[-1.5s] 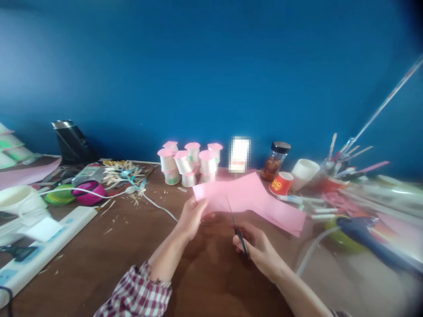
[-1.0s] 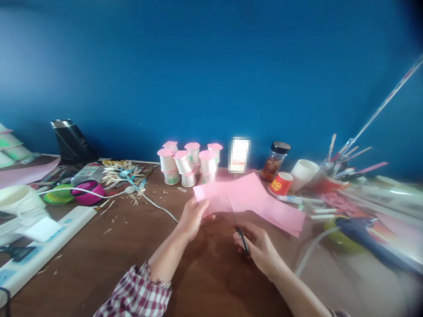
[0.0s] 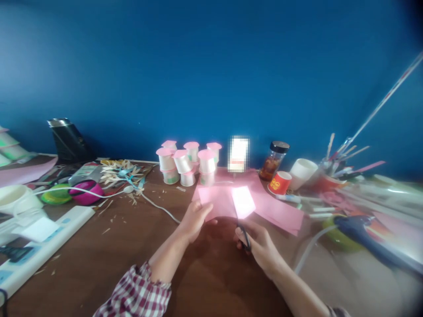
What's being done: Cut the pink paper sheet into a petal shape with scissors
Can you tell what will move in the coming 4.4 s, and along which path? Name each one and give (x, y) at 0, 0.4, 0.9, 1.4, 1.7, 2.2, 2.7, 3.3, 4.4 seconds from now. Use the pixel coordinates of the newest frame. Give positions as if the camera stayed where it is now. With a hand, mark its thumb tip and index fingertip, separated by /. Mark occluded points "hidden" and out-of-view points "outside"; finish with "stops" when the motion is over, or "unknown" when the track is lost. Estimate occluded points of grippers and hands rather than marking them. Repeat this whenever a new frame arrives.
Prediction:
black-handled scissors: (241, 227) (240, 226) (241, 226) (242, 224) (243, 223) (254, 213) (252, 216) (247, 217) (262, 209)
pink paper piece: (217, 201) (217, 201) (217, 202) (221, 208) (223, 210) (220, 212) (216, 203) (221, 209) (236, 216)
small pink paper offcut: (243, 201) (244, 201) (244, 202) (248, 202) (249, 203) (255, 215) stops
left hand: (215, 202)/(217, 201) (215, 203)/(218, 201) (217, 204)/(220, 203) (220, 209)/(222, 214) (220, 211)/(222, 214) (219, 213)/(217, 208) (214, 206)/(213, 203) (216, 205)/(218, 204) (217, 202)/(229, 202)
right hand: (236, 228)/(231, 224) (235, 228)/(231, 223) (236, 227)/(232, 224) (239, 224)/(238, 232) (240, 223)/(236, 224) (245, 220)/(249, 208) (247, 220)/(252, 221) (244, 219)/(245, 210) (255, 213)/(258, 205)

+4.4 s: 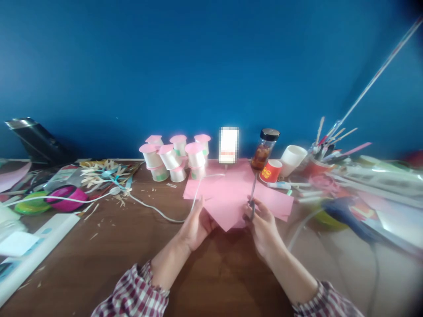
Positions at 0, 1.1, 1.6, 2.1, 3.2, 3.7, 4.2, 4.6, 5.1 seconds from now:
black-handled scissors: (252, 201) (245, 206) (236, 209) (230, 216) (228, 220) stops
pink paper piece: (227, 210) (218, 205) (203, 197) (204, 197) (203, 197) (204, 200) stops
left hand: (206, 197)/(219, 196) (225, 209)/(225, 204) (208, 201)/(209, 197) (207, 200)/(207, 198) (206, 200)/(207, 200) (210, 204)/(212, 202) stops
right hand: (245, 205)/(249, 197) (236, 211)/(243, 199) (229, 216)/(232, 205) (224, 222)/(225, 212) (224, 222)/(221, 215) stops

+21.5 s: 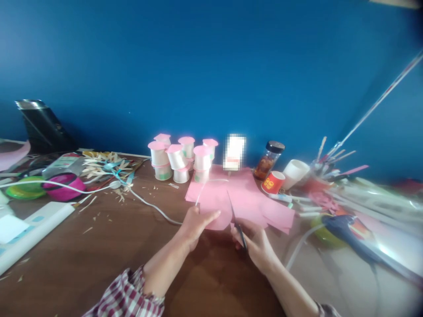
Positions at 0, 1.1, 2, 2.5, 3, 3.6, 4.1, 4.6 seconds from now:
black-handled scissors: (237, 225) (254, 213) (246, 213) (224, 228) (231, 223) stops
pink paper piece: (216, 210) (231, 218) (222, 207) (206, 201) (214, 199) (211, 201) stops
left hand: (219, 211)/(218, 208) (232, 217)/(235, 214) (230, 214)/(229, 211) (212, 203)/(210, 203) (225, 202)/(221, 203) (221, 208)/(219, 208) (221, 204)/(217, 208) (221, 204)/(218, 207)
right hand: (232, 229)/(232, 233) (245, 214)/(248, 205) (237, 213)/(241, 204) (216, 232)/(217, 223) (225, 225)/(221, 218) (224, 229)/(220, 219) stops

